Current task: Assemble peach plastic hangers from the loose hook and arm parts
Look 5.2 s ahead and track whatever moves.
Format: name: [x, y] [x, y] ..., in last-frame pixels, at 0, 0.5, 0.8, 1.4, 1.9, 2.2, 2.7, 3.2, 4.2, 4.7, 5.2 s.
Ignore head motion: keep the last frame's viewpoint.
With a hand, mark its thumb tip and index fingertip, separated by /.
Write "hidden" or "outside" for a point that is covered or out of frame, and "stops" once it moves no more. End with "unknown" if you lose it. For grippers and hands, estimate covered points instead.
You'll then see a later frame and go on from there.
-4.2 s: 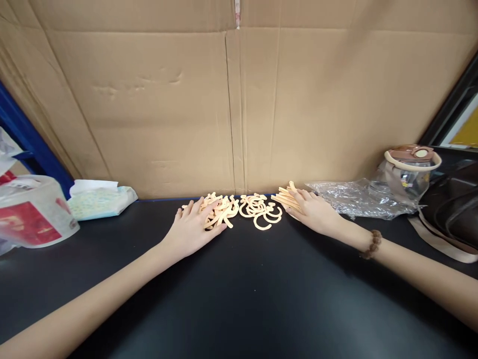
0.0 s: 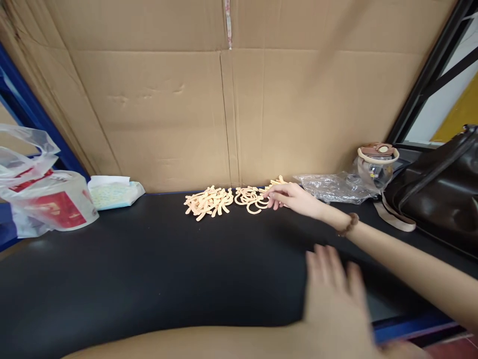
peach plastic hanger hook: [253, 207] [253, 207] [253, 207] [253, 207] [253, 207] [253, 207] [253, 207] [260, 213] [263, 240] [258, 229] [269, 230]
left hand: [413, 347]/[357, 268] outside/[449, 348] [252, 242]/[251, 221] [248, 241]/[249, 223] stops
right hand: [270, 194]/[264, 200] [284, 218]/[284, 225] [269, 219]/[270, 227] [260, 245]/[252, 224] [261, 245]/[252, 225] [260, 243]/[253, 225] [259, 242]/[252, 224] [264, 224]/[258, 219] [264, 222]/[262, 225] [264, 219]/[268, 225] [259, 220]/[267, 230]

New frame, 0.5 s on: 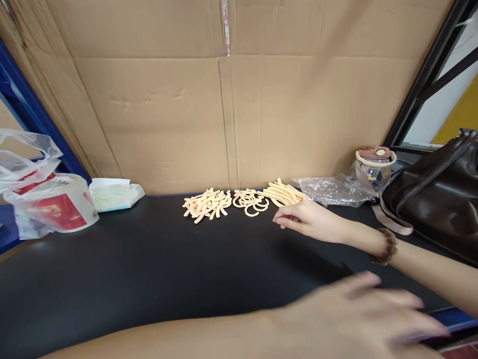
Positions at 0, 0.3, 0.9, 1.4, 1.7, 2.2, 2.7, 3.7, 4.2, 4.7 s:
peach plastic hanger hook: [251, 210] [251, 210] [251, 210] [251, 210] [251, 210] [251, 210] [257, 215] [260, 243] [255, 231] [265, 232]
left hand: outside/[438, 351] [249, 244]/[248, 223] [245, 244]/[246, 225] stops
right hand: [280, 221]/[280, 228] [266, 221]/[266, 229] [256, 247]/[249, 227] [257, 247]/[249, 228] [256, 246]/[250, 228] [256, 245]/[249, 227] [261, 227]/[255, 222] [261, 225]/[259, 227] [260, 222]/[264, 228] [255, 223]/[262, 233]

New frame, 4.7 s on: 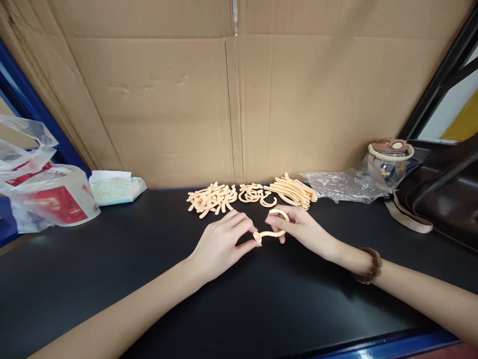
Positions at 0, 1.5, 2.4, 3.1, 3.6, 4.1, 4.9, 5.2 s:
peach plastic hanger hook: [275, 228] [265, 221] [265, 224] [262, 230] stops
notched peach hanger piece: hidden [219, 202] [224, 211] [209, 229] [226, 239] [229, 249] [226, 262] [226, 262]
left hand: [260, 241]/[254, 239] [222, 209]/[227, 212] [216, 193]/[220, 202] [223, 193]/[223, 205] [222, 211]/[223, 210] [223, 226]/[234, 218] [221, 210]/[231, 211] [221, 210]/[229, 213]
right hand: [266, 219]/[273, 229] [266, 228]/[259, 225] [266, 231]/[260, 229] [268, 230]/[260, 231] [283, 224]/[267, 228] [288, 204]/[281, 207] [280, 214]/[273, 216] [280, 214]/[273, 217]

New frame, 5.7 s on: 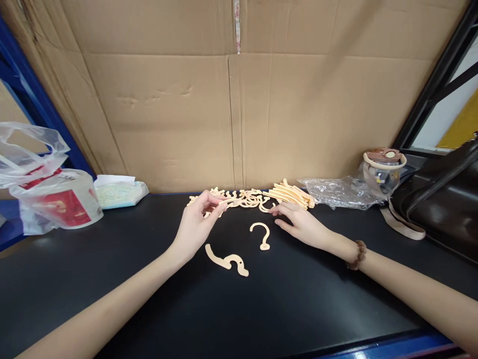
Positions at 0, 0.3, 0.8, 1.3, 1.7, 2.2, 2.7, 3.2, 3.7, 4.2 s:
notched peach hanger piece: [228, 202] [262, 246] [246, 269] [257, 279] stops
long curved peach hanger arm: hidden hidden hidden hidden hidden [291, 187] [282, 183] [255, 218] [252, 212] [256, 223]
left hand: [226, 202]/[220, 209] [252, 227]/[236, 233] [238, 238]/[235, 238] [237, 228]/[236, 232] [238, 226]/[238, 233] [238, 228]/[239, 234] [244, 228]/[247, 215] [248, 228]/[247, 227] [235, 221]/[238, 225] [233, 230]/[248, 224]
right hand: [278, 220]/[270, 216] [285, 207]/[281, 207] [302, 196]/[299, 196] [302, 195]/[301, 197] [305, 194]/[304, 197] [304, 188]/[304, 194] [308, 179]/[304, 184] [297, 191]/[296, 191] [318, 196]/[321, 204] [309, 197]/[318, 200]

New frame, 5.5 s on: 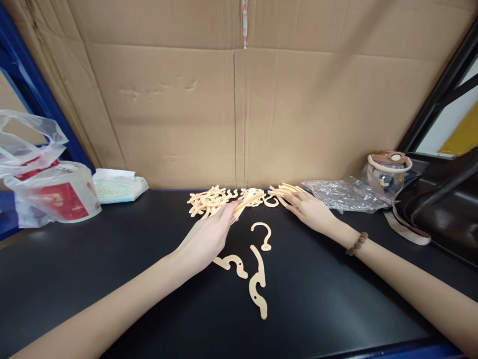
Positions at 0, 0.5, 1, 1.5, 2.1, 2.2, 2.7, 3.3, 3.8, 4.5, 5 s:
notched peach hanger piece: [258, 280] [258, 280] [258, 280] [258, 280] [258, 280] [258, 280] [258, 280] [258, 280] [258, 280] [261, 288] [274, 235]
long curved peach hanger arm: [242, 204] [233, 205] [227, 200] [237, 204] [249, 208] [242, 213] [235, 220] [227, 203] [229, 211] [225, 238] [223, 236]
long curved peach hanger arm: [247, 202] [240, 208] [231, 204] [246, 207] [270, 224] [285, 228] [297, 240] [306, 259] [280, 235] stops
left hand: [230, 219]/[239, 206] [231, 217]/[232, 208] [224, 211]/[226, 205] [229, 218]/[237, 208] [245, 215]/[254, 219] [242, 213]/[251, 217] [235, 216]/[241, 223] [229, 214]/[232, 209] [237, 207]/[219, 233] [247, 236]/[242, 234] [241, 239]/[243, 236]
right hand: [288, 205]/[283, 196] [284, 208]/[285, 198] [268, 205]/[267, 209] [260, 211]/[251, 200] [281, 194]/[275, 208] [279, 196]/[281, 210] [277, 221]/[293, 228] [276, 232]/[297, 244] [264, 257]/[270, 262] [269, 291]/[264, 299] [268, 221]/[281, 234]

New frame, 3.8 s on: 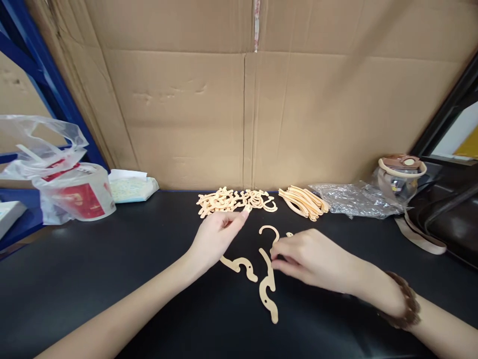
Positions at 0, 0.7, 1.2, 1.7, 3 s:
notched peach hanger piece: [267, 284] [272, 290] [285, 238] [279, 280] [275, 295]
long curved peach hanger arm: [240, 213] [235, 239] [233, 237] [220, 232] [228, 243]
left hand: [248, 210]/[231, 235] [257, 238]/[252, 236] [251, 241]/[253, 239] [251, 229]/[243, 231] [255, 228]/[255, 248]
right hand: [274, 260]/[279, 265] [280, 294]/[275, 302] [279, 225]/[292, 238] [264, 274]/[274, 279] [267, 255]/[267, 241]

